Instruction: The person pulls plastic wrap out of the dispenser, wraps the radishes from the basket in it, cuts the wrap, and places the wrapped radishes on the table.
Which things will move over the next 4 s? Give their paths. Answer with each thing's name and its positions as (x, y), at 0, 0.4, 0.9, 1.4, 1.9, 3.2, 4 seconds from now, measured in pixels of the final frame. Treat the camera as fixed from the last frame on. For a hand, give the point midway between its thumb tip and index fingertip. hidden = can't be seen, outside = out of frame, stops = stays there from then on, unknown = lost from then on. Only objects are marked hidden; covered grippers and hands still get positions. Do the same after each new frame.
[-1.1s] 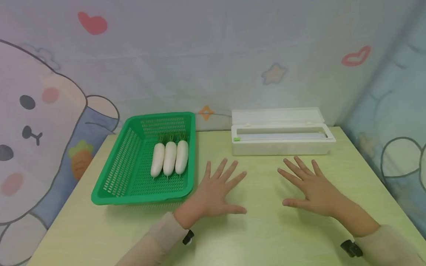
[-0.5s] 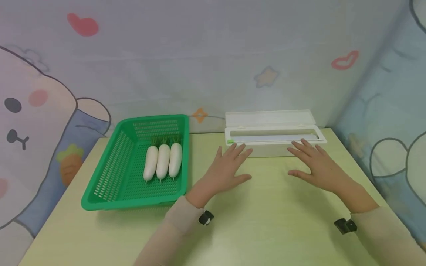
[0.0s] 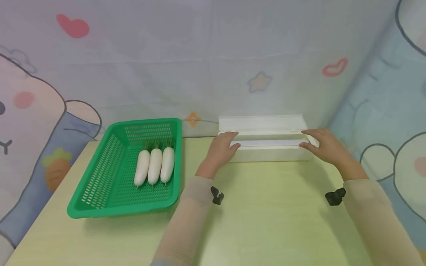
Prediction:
clear plastic wrap sheet: (269, 143) (269, 144) (266, 144) (266, 144) (266, 142) (267, 138) (269, 131)
left hand: (236, 139) (231, 141) (229, 147) (227, 145) (229, 139) (229, 124) (230, 116)
right hand: (294, 139) (295, 141) (294, 144) (295, 143) (293, 136) (297, 122) (302, 114)

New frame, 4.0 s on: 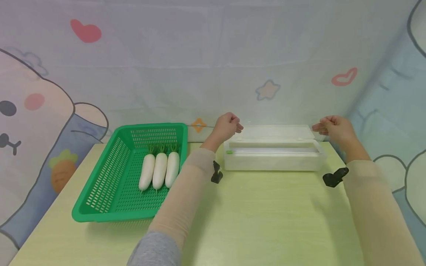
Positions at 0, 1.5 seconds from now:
clear plastic wrap sheet: (276, 138) (283, 131)
left hand: (236, 122) (242, 106)
right hand: (310, 121) (323, 105)

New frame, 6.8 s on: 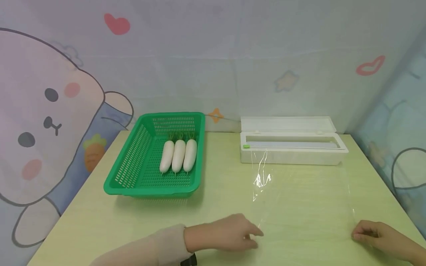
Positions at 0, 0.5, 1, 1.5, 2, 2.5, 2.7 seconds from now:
white radish with green leaves: (166, 157) (166, 157) (166, 157) (166, 157) (167, 157) (164, 146) (168, 130)
left hand: (254, 234) (200, 129) (170, 117) (165, 141) (170, 150) (167, 138) (170, 123)

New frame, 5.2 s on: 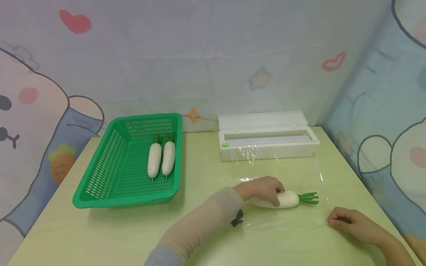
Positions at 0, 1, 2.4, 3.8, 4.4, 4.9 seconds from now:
clear plastic wrap sheet: (280, 186) (279, 185) (277, 182) (275, 178) stops
left hand: (275, 196) (257, 203) (233, 204) (231, 197) (256, 193) (265, 205)
right hand: (321, 217) (322, 217) (321, 199) (310, 185) (319, 172) (289, 198)

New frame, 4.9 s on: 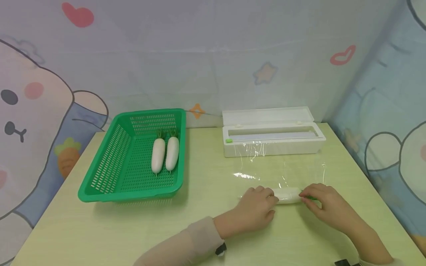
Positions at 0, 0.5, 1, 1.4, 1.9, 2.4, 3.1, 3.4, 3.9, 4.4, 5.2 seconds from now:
white radish with green leaves: (284, 195) (282, 192) (279, 186) (276, 182) (275, 178) (274, 175) (271, 167) (269, 165) (268, 162) stops
clear plastic wrap sheet: (280, 175) (279, 174) (277, 171) (276, 168) (274, 165) (273, 161) (270, 159) (269, 157) (267, 155) (267, 154) (271, 151)
left hand: (269, 202) (264, 191) (263, 184) (258, 180) (258, 177) (257, 172) (255, 167) (255, 162) (252, 161) (252, 157) (230, 138)
right hand: (294, 195) (289, 190) (285, 183) (282, 180) (280, 175) (280, 170) (278, 165) (277, 161) (274, 157) (276, 157) (231, 138)

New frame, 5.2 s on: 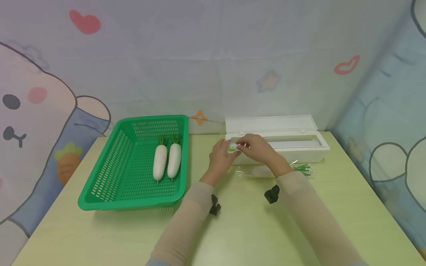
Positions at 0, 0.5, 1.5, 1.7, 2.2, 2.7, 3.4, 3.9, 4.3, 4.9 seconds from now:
white radish with green leaves: (266, 171) (266, 171) (266, 171) (266, 171) (266, 171) (266, 171) (276, 178) (279, 185) (281, 189) (285, 199)
clear plastic wrap sheet: (293, 165) (293, 165) (293, 165) (293, 165) (293, 165) (278, 161) (278, 167) (283, 179) (287, 188) (291, 200)
small green cutter slider: (232, 149) (232, 148) (315, 145) (321, 145) (325, 145) stops
left hand: (233, 144) (232, 146) (232, 146) (232, 146) (232, 146) (236, 151) (236, 154) (239, 165) (240, 178) (239, 197)
right hand: (234, 145) (228, 147) (304, 145) (313, 145) (316, 145) (314, 144) (314, 148) (322, 159) (327, 172) (330, 193)

